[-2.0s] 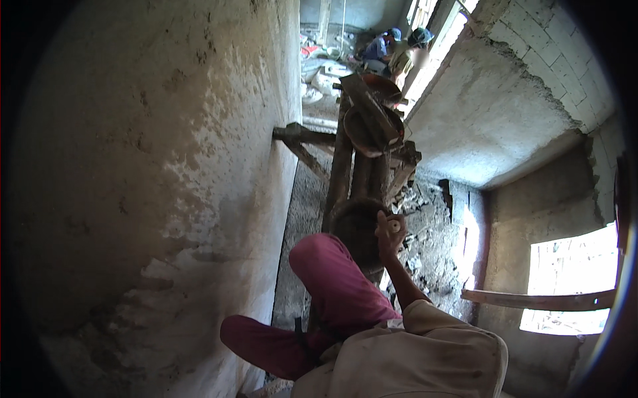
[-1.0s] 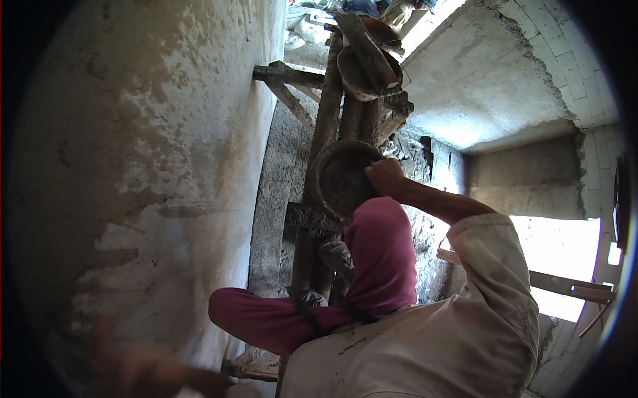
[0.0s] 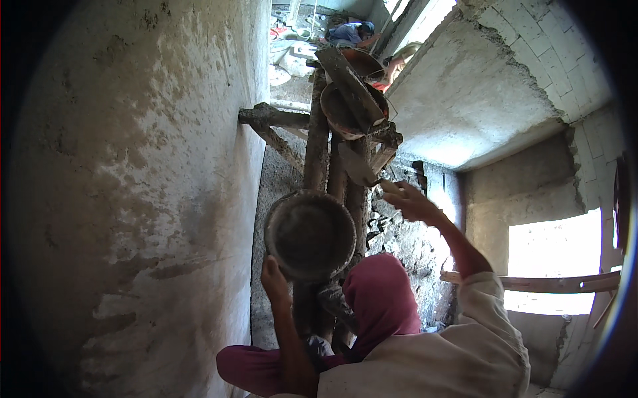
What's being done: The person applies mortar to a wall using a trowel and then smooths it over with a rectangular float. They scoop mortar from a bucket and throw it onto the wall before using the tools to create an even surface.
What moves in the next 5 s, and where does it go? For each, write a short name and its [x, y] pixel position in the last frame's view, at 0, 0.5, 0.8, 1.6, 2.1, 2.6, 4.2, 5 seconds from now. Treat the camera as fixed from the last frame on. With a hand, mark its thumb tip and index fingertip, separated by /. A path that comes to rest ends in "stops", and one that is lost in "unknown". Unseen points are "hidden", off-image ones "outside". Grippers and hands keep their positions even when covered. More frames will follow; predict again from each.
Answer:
dark mortar bucket: [310, 236] [300, 241] [297, 242] [298, 241] [296, 242] [299, 243] [295, 243] [292, 243]
pointed trowel with wooden handle: [367, 174] [336, 174] [338, 167] [339, 199] [344, 225] [348, 146] [372, 184] [355, 193]
left hand: [271, 258]/[276, 254] [262, 266]/[264, 259] [259, 270]/[261, 262] [260, 268]/[260, 261] [260, 270]/[260, 263] [263, 273]/[262, 265] [259, 271]/[261, 263] [256, 273]/[257, 265]
right hand: [386, 196]/[387, 192] [340, 179]/[340, 192] [341, 172]/[337, 186] [340, 186]/[337, 196] [344, 205]/[342, 218] [356, 156]/[356, 152] [389, 192]/[385, 188] [358, 193]/[352, 211]

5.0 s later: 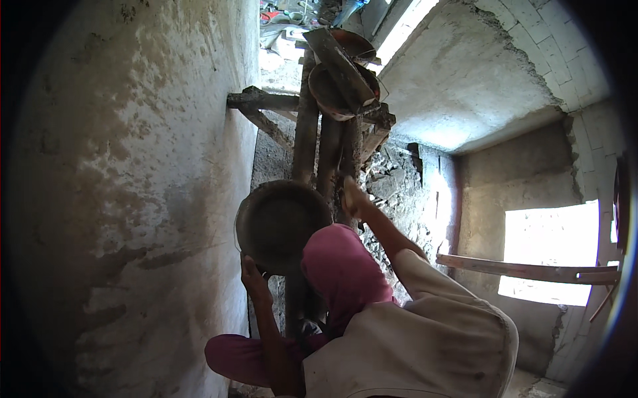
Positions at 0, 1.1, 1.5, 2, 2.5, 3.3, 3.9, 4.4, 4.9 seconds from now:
dark mortar bucket: [283, 226] [284, 224] [284, 225] [283, 226] [284, 224] [284, 224] [295, 219] [291, 220] [287, 220]
pointed trowel with wooden handle: [348, 174] [359, 184] [352, 214] [348, 173] [348, 166] [345, 200] [298, 192] [313, 217] [307, 199]
left hand: [247, 257]/[249, 249] [247, 255]/[248, 247] [246, 256]/[248, 249] [246, 258]/[247, 249] [245, 256]/[246, 249] [248, 255]/[249, 247] [259, 240]/[258, 236] [264, 239]/[262, 232] [251, 241]/[257, 233]
right hand: [351, 175]/[346, 193] [370, 205]/[369, 191] [345, 240]/[355, 219] [339, 198]/[350, 180] [349, 200]/[353, 180] [351, 231]/[357, 209] [346, 198]/[327, 195] [334, 230]/[326, 219] [330, 221]/[322, 203]

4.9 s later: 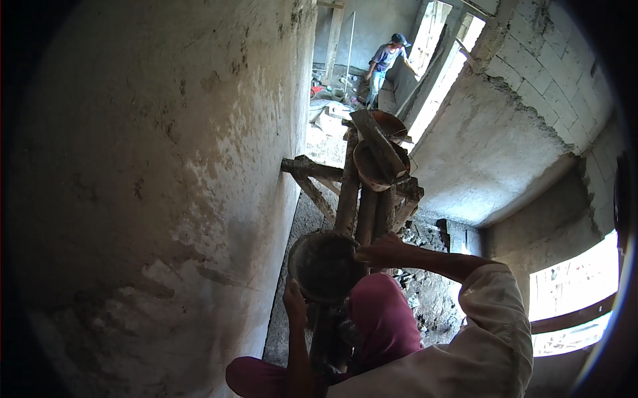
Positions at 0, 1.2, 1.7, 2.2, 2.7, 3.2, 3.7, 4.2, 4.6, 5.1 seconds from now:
dark mortar bucket: [327, 267] [324, 263] [327, 266] [325, 264] [374, 226] [378, 221] [382, 215] stops
pointed trowel with wooden handle: [347, 249] [425, 215] [356, 213] [347, 186] [374, 167] [348, 157] [277, 123] [290, 135] [267, 108] [263, 133]
left hand: [294, 280]/[298, 276] [295, 277]/[285, 269] [316, 282]/[316, 278] [314, 303]/[294, 290] unknown
right hand: [365, 268]/[359, 254] [447, 255]/[445, 255] [370, 260]/[356, 251] [352, 249]/[349, 239] [381, 221]/[381, 208] [363, 208]/[371, 194] [277, 150]/[281, 151] [286, 145]/[284, 150] [271, 129]/[272, 133] [262, 159]/[263, 160]

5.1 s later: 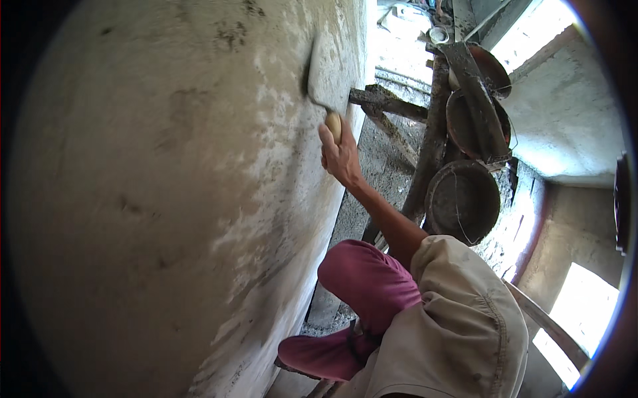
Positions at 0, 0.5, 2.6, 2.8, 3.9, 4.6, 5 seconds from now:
pointed trowel with wooden handle: [324, 88] [325, 163] [343, 140] [327, 209] [403, 116] [366, 192] [362, 229]
right hand: [326, 131]/[327, 124] [323, 188]/[324, 183] [341, 170]/[346, 163] [332, 208]/[336, 218] [403, 165]/[410, 153] [359, 268]/[364, 239] [364, 297]/[374, 266]

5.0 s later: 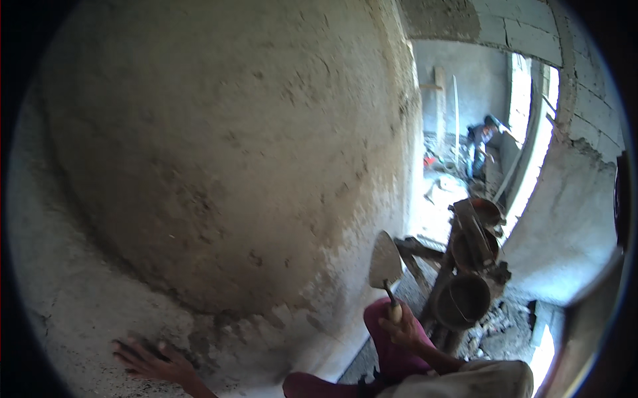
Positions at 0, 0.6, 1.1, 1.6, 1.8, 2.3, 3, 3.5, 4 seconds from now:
dark mortar bucket: [463, 300] [463, 300] [463, 300] [463, 300] [463, 300] [460, 305] [458, 308] [410, 337] [329, 358]
pointed trowel with wooden handle: [387, 274] [376, 230] [491, 239] [535, 267] [554, 276] [559, 280] [559, 273] [489, 266] [441, 311]
left hand: [158, 341]/[127, 335] [157, 343]/[121, 334] [211, 326]/[181, 312] [454, 289]/[433, 300] [469, 289]/[438, 291] [446, 314]/[440, 318] [443, 321]/[436, 319] [401, 353]/[392, 348] [283, 391]/[268, 378]
right hand: [382, 322]/[391, 306] [372, 264]/[380, 262] [472, 265]/[478, 265] [502, 291]/[511, 289] [519, 300]/[528, 300] [524, 306]/[533, 305] [521, 302]/[532, 299] [473, 305]/[488, 296] [466, 360]/[464, 343]

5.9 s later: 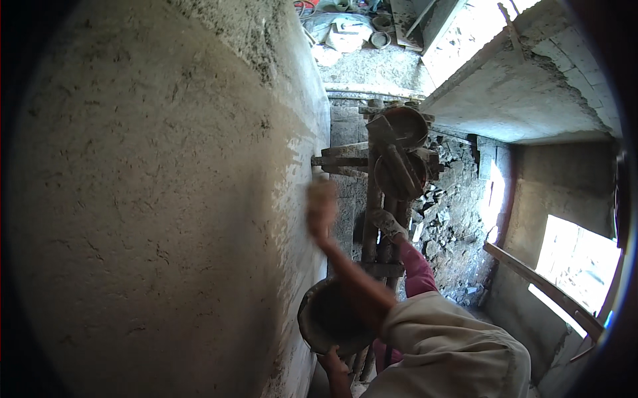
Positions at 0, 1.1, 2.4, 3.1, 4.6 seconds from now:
dark mortar bucket: [334, 316] [328, 251] [336, 287] [324, 254] [344, 263]
pointed trowel with wooden handle: [320, 187] [350, 246] [347, 279] [355, 222] [366, 267]
left hand: [338, 348]/[325, 342] [317, 290]/[298, 279] [333, 320]/[320, 316] [326, 289]/[314, 282] [339, 293]/[330, 287]
right hand: [309, 208]/[317, 195] [373, 272]/[373, 261] [369, 307]/[366, 291] [380, 265]/[377, 256] [403, 213]/[405, 196]

